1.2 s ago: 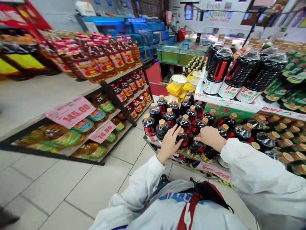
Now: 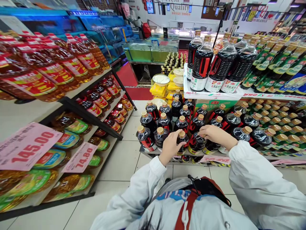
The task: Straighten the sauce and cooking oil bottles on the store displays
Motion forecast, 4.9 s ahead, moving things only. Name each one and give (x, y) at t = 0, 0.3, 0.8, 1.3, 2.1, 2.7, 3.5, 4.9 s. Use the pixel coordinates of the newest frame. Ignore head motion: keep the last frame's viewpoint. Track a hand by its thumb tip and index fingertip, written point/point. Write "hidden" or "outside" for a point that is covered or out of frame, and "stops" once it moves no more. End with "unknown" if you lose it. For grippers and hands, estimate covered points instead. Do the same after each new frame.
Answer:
left hand: (184, 142)/(182, 130) (185, 142)/(182, 130) (185, 141)/(184, 130) (184, 137)/(187, 133) (173, 139)/(178, 132) (183, 146)/(178, 133) stops
right hand: (205, 138)/(198, 137) (197, 137)/(204, 132) (198, 139)/(203, 134) (196, 135)/(198, 124) (179, 140)/(183, 136) (183, 142)/(180, 136) (196, 121)/(201, 118) (179, 122)/(180, 117)

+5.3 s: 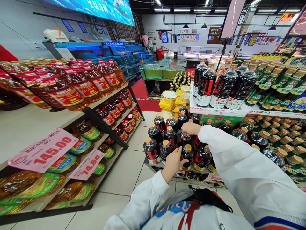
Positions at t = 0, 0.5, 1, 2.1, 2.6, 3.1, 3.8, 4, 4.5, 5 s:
left hand: (187, 159)/(182, 147) (187, 159)/(181, 146) (187, 160)/(182, 147) (190, 136)/(189, 132) (191, 125)/(193, 119) (188, 124)/(191, 123) (192, 123)/(190, 121) (188, 119)/(188, 119) (184, 122)/(187, 120) (186, 128)/(188, 122)
right hand: (190, 135)/(186, 134) (182, 135)/(186, 130) (187, 139)/(187, 133) (208, 117)/(213, 114) (205, 123)/(209, 121) (205, 123)/(209, 121) (190, 129)/(193, 122) (185, 123)/(191, 120) (189, 125)/(190, 121) (192, 125)/(189, 122)

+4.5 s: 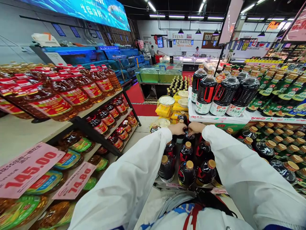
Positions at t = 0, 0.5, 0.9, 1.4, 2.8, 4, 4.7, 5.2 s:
dark soy sauce bottle with white label: (148, 169) (148, 169) (148, 169) (148, 169) (148, 169) (135, 168) (133, 169) (132, 168)
dark soy sauce bottle with white label: (166, 169) (166, 169) (166, 169) (166, 169) (166, 169) (160, 171) (165, 170) (166, 170)
left hand: (184, 134)/(186, 130) (186, 139)/(188, 133) (189, 142)/(185, 136) (186, 135)/(187, 132) (185, 188)/(182, 167) (140, 164)/(141, 153) (139, 163)/(143, 153) (141, 165)/(145, 151)
right hand: (189, 136)/(190, 131) (192, 136)/(189, 132) (187, 135)/(190, 131) (197, 134)/(196, 122) (201, 175)/(208, 155) (155, 169)/(156, 163) (157, 163)/(163, 162) (159, 174)/(168, 166)

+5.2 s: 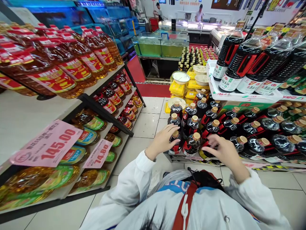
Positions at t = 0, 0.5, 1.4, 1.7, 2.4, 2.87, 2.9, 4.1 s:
left hand: (179, 140)/(181, 128) (200, 144)/(198, 133) (178, 134)/(181, 128) (178, 138)/(181, 131) (182, 137)/(178, 130) (177, 151)/(172, 135) (177, 151)/(173, 135) (174, 155)/(169, 135)
right hand: (203, 148)/(207, 141) (204, 158)/(211, 162) (211, 172)/(210, 167) (192, 161)/(192, 156) (202, 153)/(200, 148) (169, 139)/(178, 132) (168, 139)/(177, 133) (176, 139)/(170, 138)

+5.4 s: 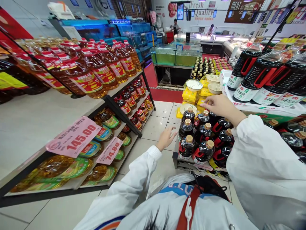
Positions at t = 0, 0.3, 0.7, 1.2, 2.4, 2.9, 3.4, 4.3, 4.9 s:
dark soy sauce bottle with red handle: (223, 139) (223, 139) (223, 139) (223, 139) (223, 139) (223, 139) (230, 139) (229, 140) hidden
left hand: (177, 132)/(177, 129) (189, 120)/(192, 120) (201, 128)/(209, 124) (199, 131)/(206, 124) (201, 134)/(204, 125) (204, 125)/(208, 122) (223, 142)/(221, 134) (184, 119)/(186, 112) (180, 138)/(183, 127)
right hand: (199, 106)/(204, 106) (201, 124)/(209, 123) (206, 128)/(210, 124) (211, 127)/(204, 126) (210, 129)/(210, 126) (222, 130)/(214, 118) (229, 136)/(231, 133) (219, 125)/(219, 116) (181, 124)/(186, 121)

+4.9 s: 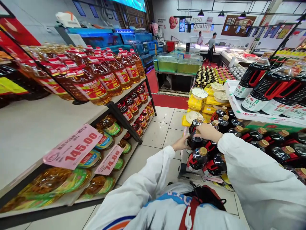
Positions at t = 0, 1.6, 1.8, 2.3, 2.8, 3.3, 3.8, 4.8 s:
left hand: (191, 150)/(194, 137) (187, 145)/(191, 138) (183, 133)/(186, 127) (188, 131)/(192, 123) (189, 134)/(191, 121) (190, 138)/(191, 124) (186, 134)/(187, 122) (191, 136)/(193, 127)
right hand: (195, 135)/(199, 132) (200, 133)/(197, 125) (202, 106)/(204, 105) (195, 120)/(197, 118) (193, 119)/(198, 117) (197, 121)/(194, 122) (198, 122)/(199, 118) (200, 123)/(196, 114)

